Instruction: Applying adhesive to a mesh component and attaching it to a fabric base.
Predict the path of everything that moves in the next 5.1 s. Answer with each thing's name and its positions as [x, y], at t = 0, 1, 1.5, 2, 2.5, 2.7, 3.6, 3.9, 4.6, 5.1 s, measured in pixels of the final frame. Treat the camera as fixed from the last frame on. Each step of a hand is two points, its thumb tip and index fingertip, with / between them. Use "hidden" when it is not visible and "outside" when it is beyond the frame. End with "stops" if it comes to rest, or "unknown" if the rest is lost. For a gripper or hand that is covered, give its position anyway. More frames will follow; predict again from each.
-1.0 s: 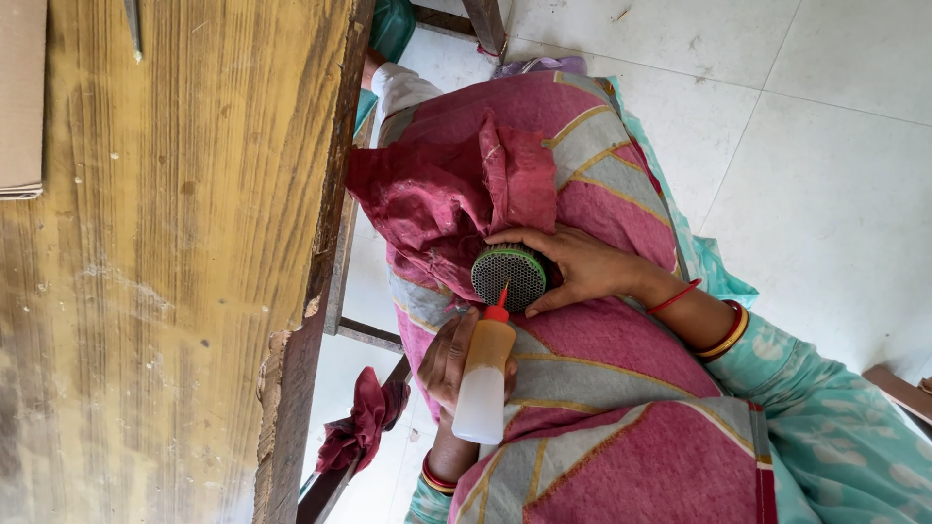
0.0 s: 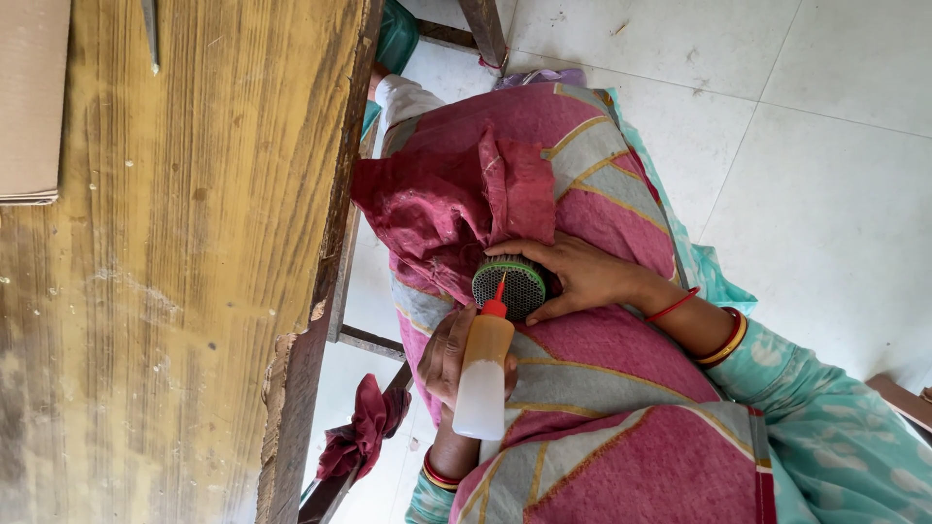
squeeze glue bottle with red nozzle: [484, 368] [486, 369] [485, 369] [485, 372] [485, 374] [483, 378] [482, 381] [481, 378] [480, 387] [486, 385]
left hand: [513, 347]/[466, 307] [515, 348]/[469, 310] [514, 350]/[466, 309] [515, 353]/[468, 312] [512, 352]/[467, 315] [513, 358]/[466, 316] [513, 362]/[468, 322] [513, 359]/[467, 322] [517, 371]/[468, 328] [518, 367]/[469, 330]

